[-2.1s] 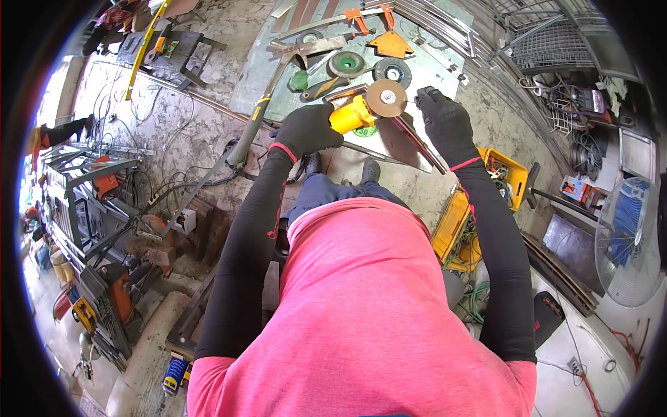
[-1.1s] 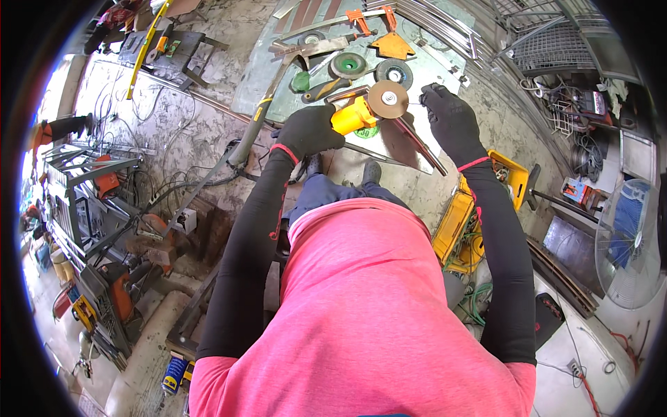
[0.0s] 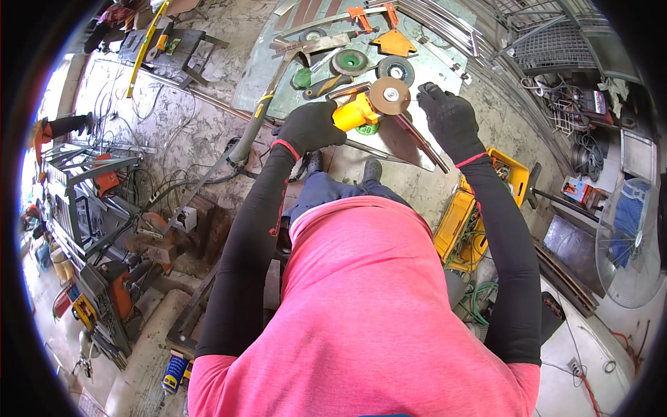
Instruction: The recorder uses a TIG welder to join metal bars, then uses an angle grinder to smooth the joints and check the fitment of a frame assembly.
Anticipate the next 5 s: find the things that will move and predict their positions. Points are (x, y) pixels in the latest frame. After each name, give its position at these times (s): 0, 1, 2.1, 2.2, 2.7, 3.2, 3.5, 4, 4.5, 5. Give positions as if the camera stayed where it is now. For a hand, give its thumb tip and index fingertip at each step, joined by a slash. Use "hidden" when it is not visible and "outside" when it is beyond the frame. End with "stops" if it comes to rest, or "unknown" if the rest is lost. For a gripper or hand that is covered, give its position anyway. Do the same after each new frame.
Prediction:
right hand: (428, 106)/(422, 99) (430, 102)/(422, 90) (431, 107)/(419, 96) (431, 107)/(420, 95) (427, 97)/(420, 85) (427, 102)/(421, 92) (428, 105)/(419, 92) (429, 102)/(419, 87) (431, 101)/(423, 92) (430, 108)/(420, 99)

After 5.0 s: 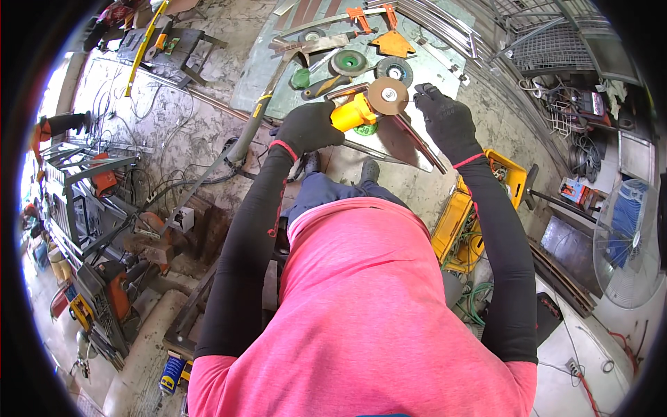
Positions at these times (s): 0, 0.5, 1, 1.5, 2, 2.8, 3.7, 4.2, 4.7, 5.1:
yellow angle grinder with brown disc: (353, 112) (353, 112) (354, 113) (351, 112) (352, 112) (378, 121) (398, 131) (362, 125) (206, 91) (202, 19)
left hand: (338, 137)/(331, 119) (338, 137)/(331, 119) (338, 138)/(329, 120) (337, 137)/(328, 120) (338, 137)/(327, 118) (358, 155)/(354, 130) (350, 161)/(336, 146) (344, 160)/(337, 128) (209, 141)/(203, 128) (199, 54)/(193, 40)
right hand: (428, 109)/(418, 100) (428, 106)/(417, 96) (442, 96)/(435, 87) (461, 119)/(460, 101) (420, 139)/(413, 125) (354, 142)/(355, 119) (399, 119)/(392, 114) (365, 129)/(357, 127) (371, 133)/(368, 116) (376, 125)/(368, 117)

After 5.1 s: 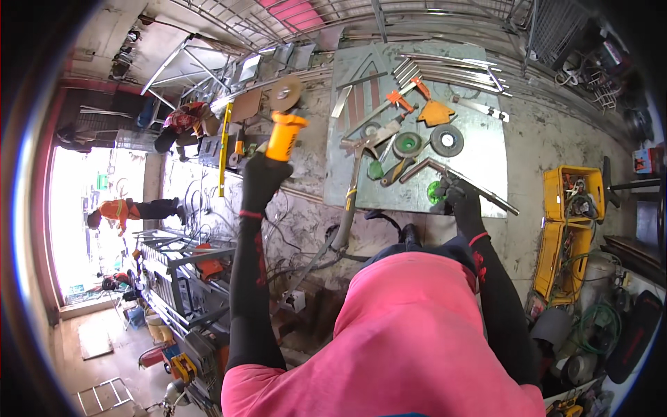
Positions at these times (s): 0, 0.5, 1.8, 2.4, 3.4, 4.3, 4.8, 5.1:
yellow angle grinder with brown disc: (281, 139) (369, 95) stops
TIG welding torch with pink nozzle: hidden hidden hidden hidden hidden (410, 250) (445, 268) (466, 244)
left hand: (289, 166)/(279, 154) (365, 117)/(353, 110) (364, 127)/(347, 113) (412, 259)/(407, 253) (395, 215)/(392, 218) (404, 257)/(412, 263) (421, 334)/(424, 319) (456, 287)/(448, 285)
right hand: (451, 192)/(442, 187) (449, 198)/(442, 196) (446, 199)/(439, 189) (445, 203)/(437, 195) (446, 221)/(437, 206) (468, 217)/(456, 208) (453, 230)/(454, 225) (475, 225)/(470, 209)

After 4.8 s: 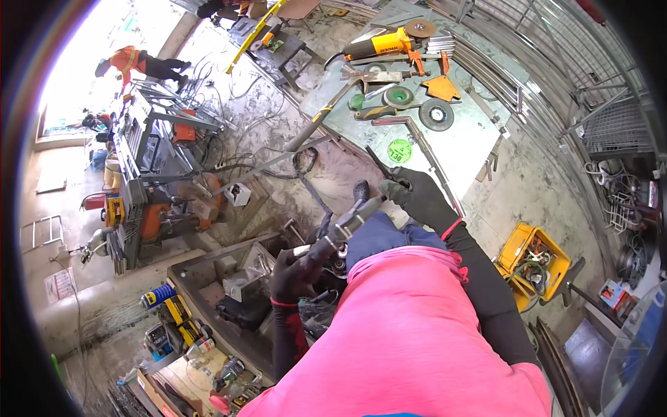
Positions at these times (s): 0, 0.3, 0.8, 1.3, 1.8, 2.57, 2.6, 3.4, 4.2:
TIG welding torch with pink nozzle: (363, 214) (393, 203) (415, 154) (430, 165) (432, 160) (439, 168) (440, 169) (441, 167) (436, 172)
thin tungsten electrode: hidden hidden hidden (501, 168) (496, 170) (488, 174) (489, 174) (484, 171) (477, 174)
left hand: (308, 259)/(321, 252) (363, 238)/(359, 233) (403, 208)/(405, 214) (414, 208)/(419, 211) (416, 202)/(423, 203) (418, 203)/(427, 208) (418, 204)/(426, 208) (421, 204)/(428, 208) (417, 210)/(423, 211)
right hand: (390, 185)/(394, 183) (408, 186)/(413, 171) (513, 190)/(522, 161) (504, 180)/(498, 168) (520, 179)/(494, 161) (510, 175)/(483, 158) (510, 174)/(482, 157) (503, 171)/(480, 155) (494, 172)/(473, 157)

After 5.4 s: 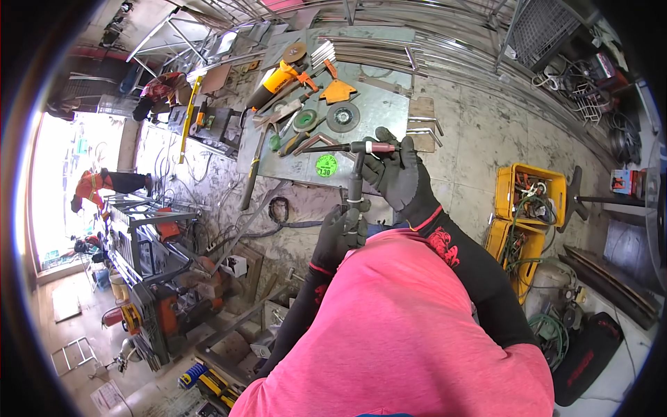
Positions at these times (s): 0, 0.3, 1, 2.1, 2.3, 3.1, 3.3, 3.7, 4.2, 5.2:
TIG welding torch with pink nozzle: (357, 167) (357, 168) (353, 170) (317, 180) (319, 185) (334, 188) (330, 199) (327, 202) (330, 202) (317, 220)
left hand: (352, 211)/(366, 206) (350, 213)/(365, 207) (350, 216)/(363, 206) (340, 220)/(347, 210) (344, 224)/(350, 210) (305, 208)/(312, 196) (280, 220)/(289, 199) (302, 223)/(301, 216) (301, 227)/(302, 220) (306, 245)/(307, 236)
right hand: (412, 139)/(381, 132) (405, 140)/(376, 132) (401, 141)/(371, 135) (316, 171)/(333, 129) (319, 172)/(335, 125) (337, 167)/(339, 125) (330, 181)/(326, 140) (329, 183)/(317, 158) (334, 187)/(322, 157) (319, 216)/(305, 174)

